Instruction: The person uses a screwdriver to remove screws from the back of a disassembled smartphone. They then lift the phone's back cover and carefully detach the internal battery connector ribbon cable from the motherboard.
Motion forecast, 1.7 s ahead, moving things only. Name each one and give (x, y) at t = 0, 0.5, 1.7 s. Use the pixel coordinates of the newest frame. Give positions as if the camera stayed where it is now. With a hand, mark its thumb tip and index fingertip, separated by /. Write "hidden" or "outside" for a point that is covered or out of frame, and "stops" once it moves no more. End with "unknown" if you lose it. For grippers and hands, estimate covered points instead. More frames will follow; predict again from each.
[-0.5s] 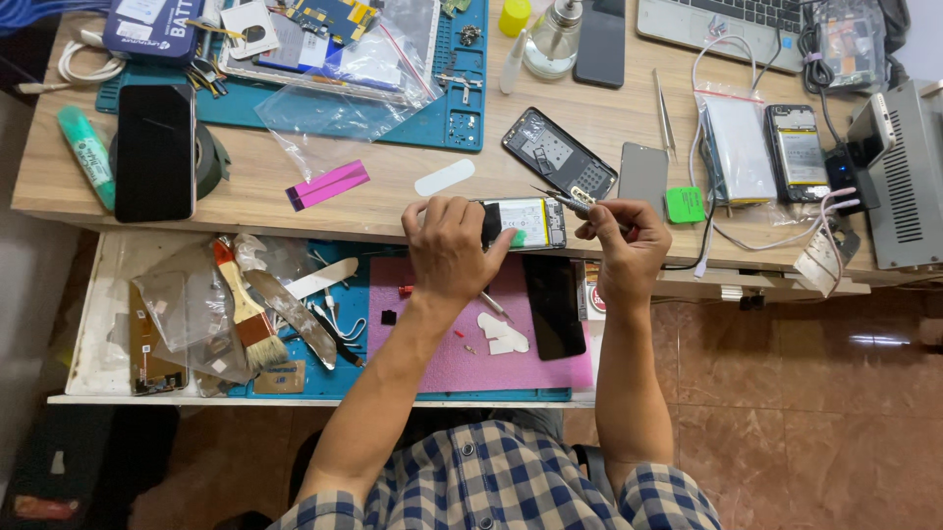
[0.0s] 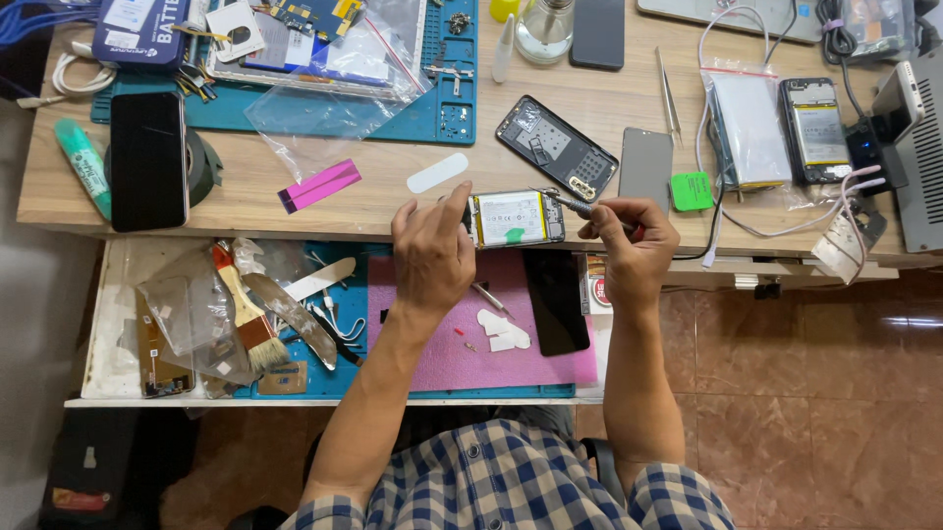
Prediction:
small precision screwdriver: (581, 208) (527, 219) (494, 212)
left hand: (458, 229)/(468, 184) (471, 234)/(471, 215) (471, 236)/(469, 214)
right hand: (594, 207)/(603, 204) (528, 216)/(533, 211) (494, 207)/(498, 205)

